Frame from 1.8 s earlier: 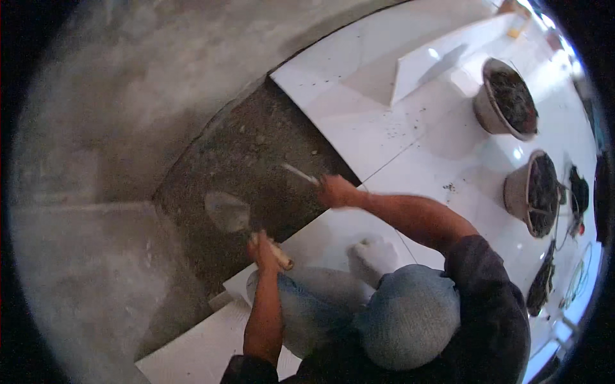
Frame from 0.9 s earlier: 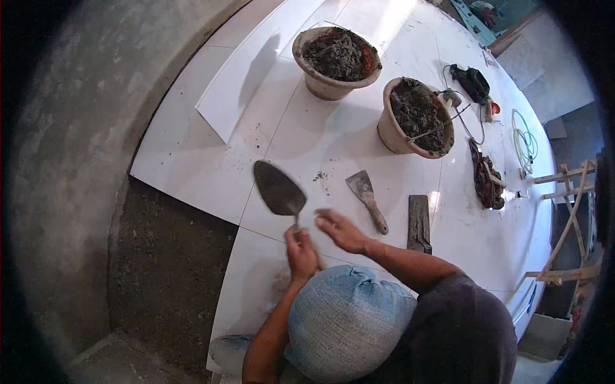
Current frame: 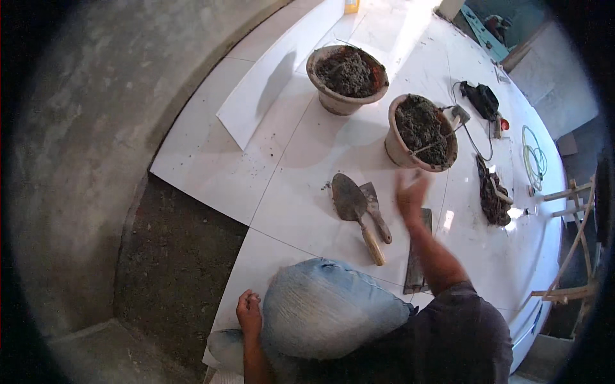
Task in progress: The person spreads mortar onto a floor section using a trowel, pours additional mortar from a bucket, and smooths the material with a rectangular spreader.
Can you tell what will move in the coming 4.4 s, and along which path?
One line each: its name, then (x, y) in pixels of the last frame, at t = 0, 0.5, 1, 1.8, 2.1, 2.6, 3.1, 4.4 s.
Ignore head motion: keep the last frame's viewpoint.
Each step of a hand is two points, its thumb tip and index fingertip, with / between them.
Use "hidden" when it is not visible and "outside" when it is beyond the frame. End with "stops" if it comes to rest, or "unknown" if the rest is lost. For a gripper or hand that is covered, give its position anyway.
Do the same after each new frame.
orange mortar bucket: (421, 134) (421, 134) (188, 245) (126, 283) (109, 267) (112, 269) (130, 275) (145, 299)
left hand: (253, 297)/(251, 291) (254, 294)/(252, 288) (265, 249)/(273, 246) (94, 338)/(92, 323) (67, 315)/(69, 301) (90, 348)/(88, 336) (102, 329)/(101, 318) (147, 338)/(141, 339)
right hand: (400, 173)/(417, 171) (431, 86)/(423, 89) (83, 263)/(114, 247) (123, 253)/(131, 257) (109, 255)/(115, 254) (99, 245)/(103, 239) (131, 247)/(145, 246) (184, 186)/(193, 178)

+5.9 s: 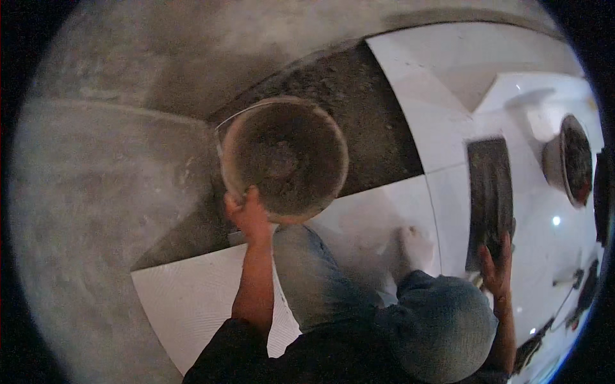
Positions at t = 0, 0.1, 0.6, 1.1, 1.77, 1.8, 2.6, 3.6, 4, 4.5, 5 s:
rectangular spreader trowel: (490, 202) (442, 158) (522, 257) (524, 201) (290, 125) (305, 124) (314, 219) (302, 229) (329, 174) (335, 254) (280, 269)
orange mortar bucket: (283, 160) (274, 157) (261, 162) (290, 168) (261, 159) (260, 160) (274, 160) (266, 157) (270, 177) (276, 214) (263, 221)
left hand: (249, 188)/(237, 186) (243, 189)/(232, 185) (242, 193)/(228, 185) (240, 182)/(238, 181) (224, 160)/(221, 166) (225, 161)/(221, 165) (250, 182)/(243, 180) (235, 191)/(227, 184) (235, 199)/(227, 187) (255, 260)/(249, 252) (263, 273)/(253, 265)
right hand: (486, 246)/(494, 229) (456, 216)/(468, 192) (520, 259)/(523, 268) (496, 239)/(503, 237) (304, 145)/(293, 126) (298, 145)/(290, 125) (301, 194)/(311, 215) (296, 198)/(307, 221) (306, 167)/(322, 170) (310, 254)/(332, 246) (277, 239)/(294, 266)

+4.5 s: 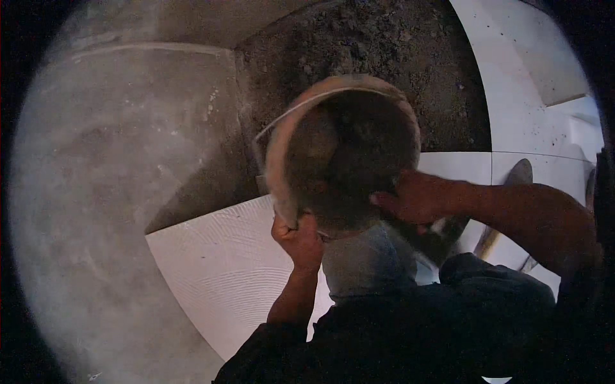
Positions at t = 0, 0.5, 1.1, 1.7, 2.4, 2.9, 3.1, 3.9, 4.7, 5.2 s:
rectangular spreader trowel: (408, 216) (347, 227) (353, 172) (561, 162) (529, 159) (596, 185) hidden hidden (535, 334) hidden
orange mortar bucket: (343, 156) (317, 161) (294, 168) (228, 42) (192, 22) (405, 83) (552, 182) (551, 316) (561, 324) (561, 324)
left hand: (311, 211)/(305, 199) (315, 224)/(303, 212) (299, 207)/(287, 190) (266, 101)/(258, 91) (216, 67)/(215, 69) (341, 120)/(328, 108) (481, 169)/(471, 153) (527, 309)/(524, 311) (421, 163)/(420, 157) (397, 148)/(395, 149)
right hand: (384, 212)/(403, 204) (348, 190)/(363, 224) (340, 207)/(362, 192) (550, 179)/(554, 164) (521, 183)/(521, 175) (558, 212)/(558, 201) (578, 252)/(589, 239) (579, 301)/(578, 305) (529, 339)/(529, 353) unknown

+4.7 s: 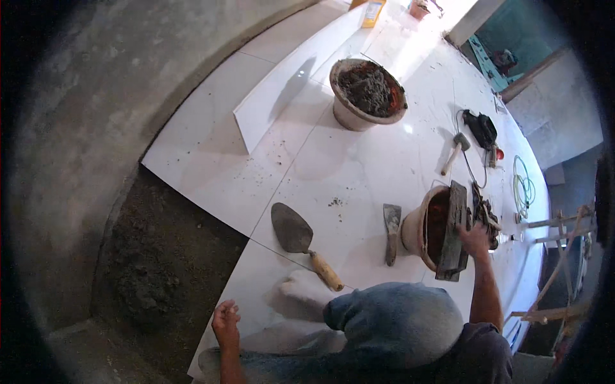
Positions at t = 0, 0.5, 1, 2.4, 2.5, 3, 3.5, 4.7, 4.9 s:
rectangular spreader trowel: (453, 230) (471, 201) stops
orange mortar bucket: (367, 94) (367, 94) (375, 108) (159, 286) (102, 315) (59, 307) (89, 295) (507, 208) (521, 226)
left hand: (231, 308)/(230, 303) (222, 308)/(223, 309) (222, 303)/(225, 302) (198, 298)/(207, 275) (135, 351)/(130, 324) unknown
right hand: (463, 228)/(480, 222) (335, 91)/(342, 91) (393, 143)/(391, 136) (133, 16)/outside (82, 141)/(64, 105) (67, 250)/(74, 246) (101, 233)/(112, 230) (530, 217)/(534, 207) (527, 229)/(529, 223)

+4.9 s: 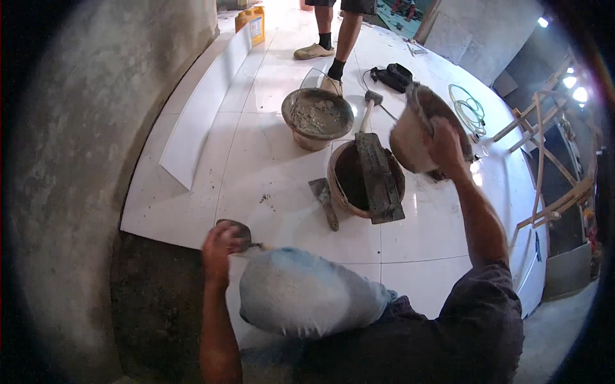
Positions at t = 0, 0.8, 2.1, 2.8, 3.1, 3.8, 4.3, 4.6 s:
metal putty knife: (324, 201) (324, 201) hidden (205, 338) (180, 309) (196, 326) (195, 328) (192, 318)
rectangular spreader trowel: (380, 178) (347, 151) (154, 340) (148, 350) (159, 353) (178, 369) (187, 370) (185, 366)
orange mortar bucket: (429, 132) (420, 143) (412, 156) hidden hidden hidden hidden hidden
left hand: (226, 233)/(228, 224) (348, 189)/(347, 186) (186, 341)/(180, 338) (180, 346)/(183, 346) (191, 354)/(197, 354) (201, 378)/(200, 379) (214, 380)/(212, 381) (210, 380)/(210, 381)
right hand: (432, 130)/(432, 124) (433, 166)/(440, 161) (321, 205)/(323, 191) (219, 316)/(205, 321) (196, 290)/(188, 291) (204, 322)/(201, 318) (209, 321)/(205, 321) (213, 310)/(209, 309)

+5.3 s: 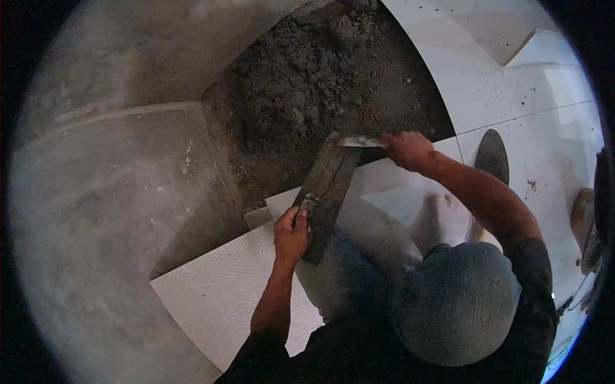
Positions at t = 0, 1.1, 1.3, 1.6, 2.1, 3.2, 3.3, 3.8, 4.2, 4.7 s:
metal putty knife: (367, 142) (351, 145) (322, 184) (336, 148) (359, 114) (344, 148) (368, 114) (353, 129) (353, 106) (347, 135)
rectangular spreader trowel: (325, 192) (311, 187) (313, 187) (306, 195) (317, 184) (312, 198) (325, 195) (316, 190) (314, 183) (285, 145)
left hand: (302, 212)/(301, 214) (312, 213)/(306, 203) (319, 215)/(315, 205) (319, 217)/(314, 207) (321, 217)/(315, 205) (324, 224)/(318, 210) (329, 227)/(324, 213) (321, 220)/(316, 207) (311, 217)/(307, 207) (241, 153)/(243, 152)
right hand: (391, 152)/(387, 142) (359, 162)/(373, 166) (340, 190)/(358, 191) (361, 149)/(379, 155) (367, 136)/(381, 144) (362, 149)/(382, 154) (375, 125)/(394, 132) (371, 139)/(385, 147) (361, 126)/(375, 122) (352, 167)/(359, 161)

